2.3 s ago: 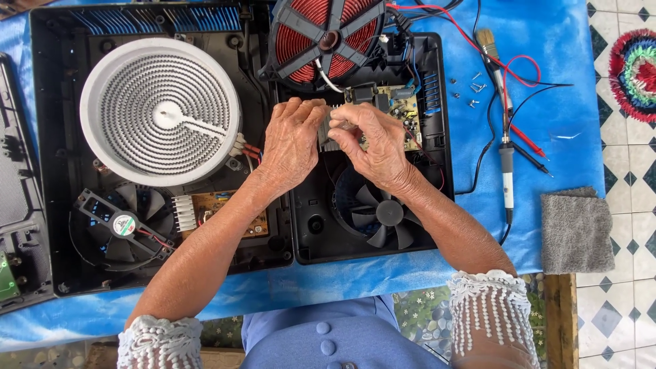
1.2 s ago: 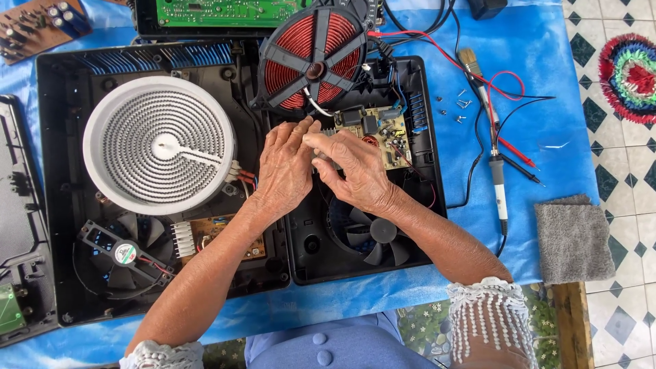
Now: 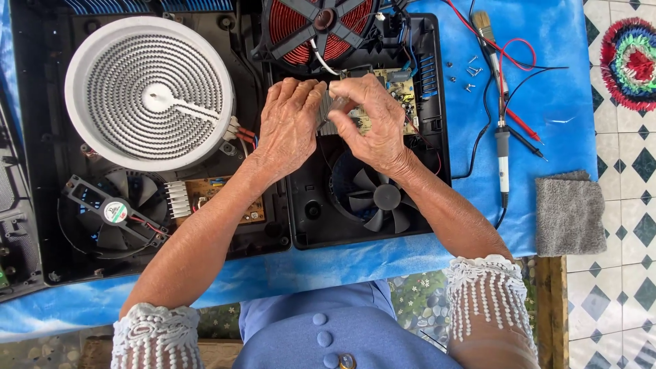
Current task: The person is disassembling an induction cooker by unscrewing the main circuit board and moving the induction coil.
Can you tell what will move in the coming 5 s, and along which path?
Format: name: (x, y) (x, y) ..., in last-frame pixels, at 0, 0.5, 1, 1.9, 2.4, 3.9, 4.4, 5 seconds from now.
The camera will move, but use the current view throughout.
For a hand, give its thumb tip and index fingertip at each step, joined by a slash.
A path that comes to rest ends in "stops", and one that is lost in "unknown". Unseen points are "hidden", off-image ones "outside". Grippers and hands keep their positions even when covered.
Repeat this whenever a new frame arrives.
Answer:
clear-handled tester screwdriver with brass cap: (338, 104) (329, 129) hidden hidden hidden hidden (321, 120) (326, 122)
left hand: (318, 116)/(325, 87) (322, 105)/(323, 87) (326, 100)/(316, 89) (333, 127)/(323, 93) (326, 116)/(321, 89) (326, 108)/(326, 88) (314, 105)/(322, 81) (318, 115)/(324, 88)
right hand: (327, 110)/(331, 85) (320, 125)/(315, 108) (318, 128)/(305, 111) (318, 124)/(309, 103) (321, 119)/(314, 99) (320, 124)/(311, 112) (319, 122)/(312, 104) (326, 122)/(313, 100)

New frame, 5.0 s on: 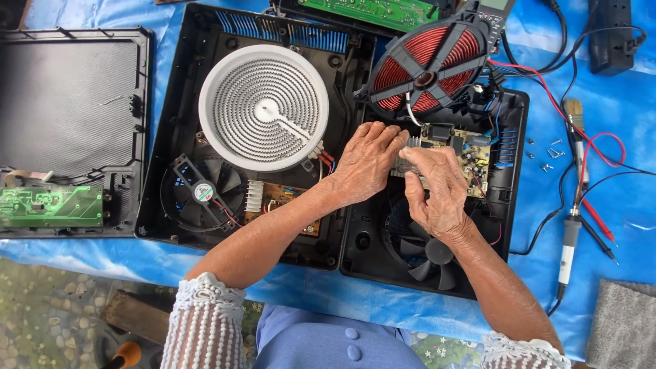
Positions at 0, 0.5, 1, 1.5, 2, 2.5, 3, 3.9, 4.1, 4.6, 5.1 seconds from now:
clear-handled tester screwdriver with brass cap: (407, 168) (411, 171) (411, 172) (412, 171) (414, 176) (421, 173) (419, 164) (436, 150) (432, 153) (418, 159) (414, 160)
left hand: (392, 156)/(406, 135) (392, 158)/(402, 141) (395, 155)/(403, 135) (390, 154)/(402, 134) (397, 160)/(404, 141) (396, 155)/(412, 139) (394, 156)/(409, 137) (399, 160)/(433, 138) (412, 163)/(416, 158) (404, 162)/(408, 158) (408, 170)/(400, 162)
right hand: (406, 168)/(402, 147) (398, 170)/(407, 153) (397, 174)/(416, 170) (401, 176)/(423, 166) (401, 173)/(412, 166) (416, 170)/(417, 162) (415, 163)/(416, 149) (420, 151)/(437, 136) (413, 156)/(439, 138) (404, 160)/(423, 143) (397, 165)/(416, 146)

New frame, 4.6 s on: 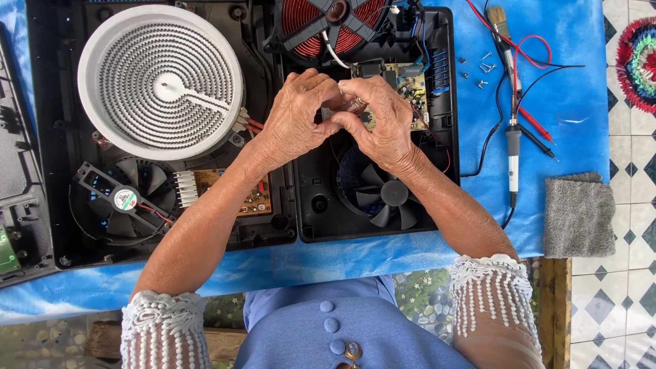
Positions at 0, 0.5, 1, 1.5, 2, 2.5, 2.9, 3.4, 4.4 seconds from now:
clear-handled tester screwdriver with brass cap: (346, 106) (345, 108) (348, 121) (351, 127) (356, 131) (578, 30) (491, 109) (475, 112) (475, 100)
left hand: (335, 113)/(337, 107) (344, 120)/(332, 113) (350, 127)/(339, 109) (351, 131)/(350, 82) (352, 137)/(346, 83) (360, 138)/(341, 70) (358, 138)/(340, 75) (368, 140)/(338, 75) (363, 113)/(346, 70)
right hand: (331, 110)/(344, 85) (327, 118)/(340, 91) (335, 122)/(339, 106) (337, 127)/(337, 112) (342, 126)/(347, 115) (595, 54)/(594, 85) (499, 102)/(507, 97) (489, 103)/(495, 104) (495, 85)/(506, 83)

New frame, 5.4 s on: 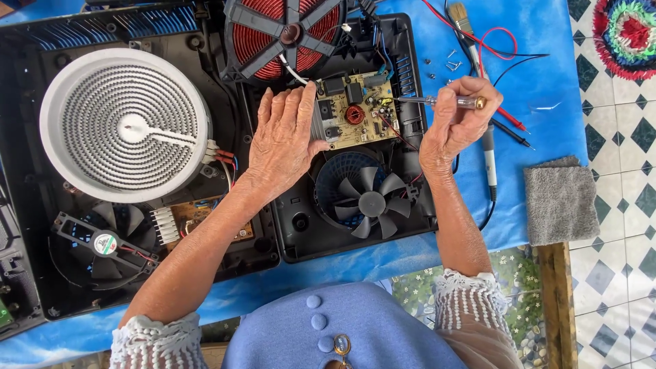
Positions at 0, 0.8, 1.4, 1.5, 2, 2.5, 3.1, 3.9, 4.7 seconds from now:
clear-handled tester screwdriver with brass cap: (443, 101) (432, 99) (434, 100) (418, 99) (365, 96) (370, 101) (364, 103) (335, 92) (345, 81)
left hand: (326, 146)/(311, 85) (322, 146)/(313, 87) (321, 146)/(313, 89) (321, 146)/(313, 90) (320, 147)/(325, 98) stops
right hand: (453, 89)/(463, 84) (429, 85)/(439, 81) (437, 92)/(446, 86) (422, 91)/(427, 83) (354, 91)/(358, 84) (354, 96)/(359, 87) (348, 99)/(356, 90) (318, 93)/(322, 68) (334, 83)/(337, 59)

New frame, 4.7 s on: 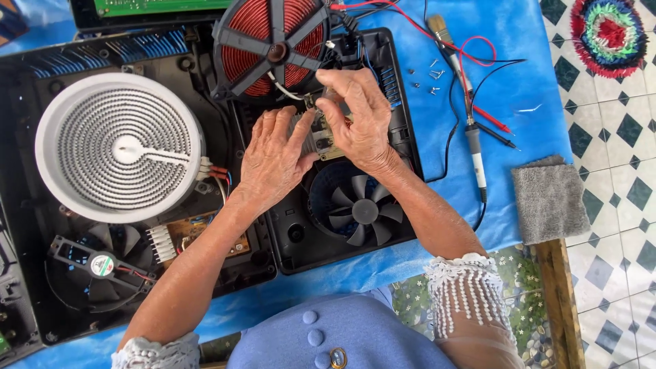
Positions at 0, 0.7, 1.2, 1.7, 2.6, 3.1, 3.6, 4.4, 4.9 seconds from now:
clear-handled tester screwdriver with brass cap: (330, 95) (330, 104) (327, 100) (331, 96) (328, 100) (327, 103) (328, 101) (333, 105) (337, 112)
right hand: (320, 97)/(321, 75) (319, 104)/(320, 82) (312, 106)/(319, 85) (318, 100)/(324, 76) (317, 105)/(325, 82) (314, 108)/(328, 81) (322, 109)/(323, 82) (327, 101)/(327, 84) (330, 112)/(326, 98)

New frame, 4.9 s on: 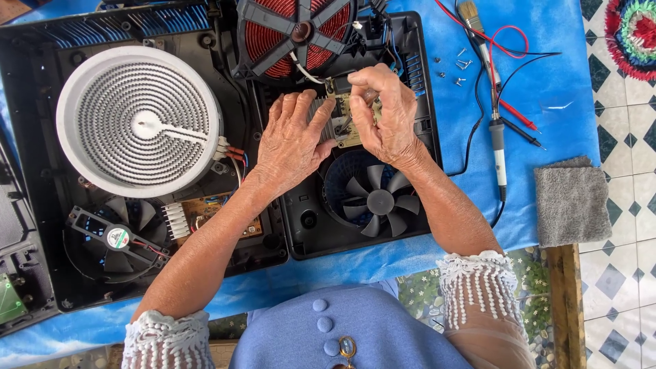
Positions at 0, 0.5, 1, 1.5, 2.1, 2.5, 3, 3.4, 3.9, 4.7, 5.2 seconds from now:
clear-handled tester screwdriver with brass cap: (362, 95) (356, 97) (354, 96) (356, 94) (500, 36) (480, 69) (462, 37) (370, 87) (340, 91) (334, 86) (341, 89)
left hand: (331, 144)/(330, 99) (332, 143)/(330, 99) (330, 144)/(331, 103) (330, 143)/(331, 99) (330, 142)/(332, 100) (331, 142)/(334, 101) (331, 142)/(331, 102) (332, 143)/(324, 88) (331, 144)/(321, 84) (291, 120)/(300, 78) (292, 122)/(304, 82)
right hand: (355, 95)/(352, 79) (346, 97)/(342, 83) (342, 98)/(343, 78) (352, 91)/(353, 78) (480, 33)/(482, 32) (441, 61)/(442, 52) (449, 44)/(454, 40) (353, 100)/(355, 100) (340, 99)/(340, 104) (334, 99)/(333, 105) (338, 100)/(332, 105)

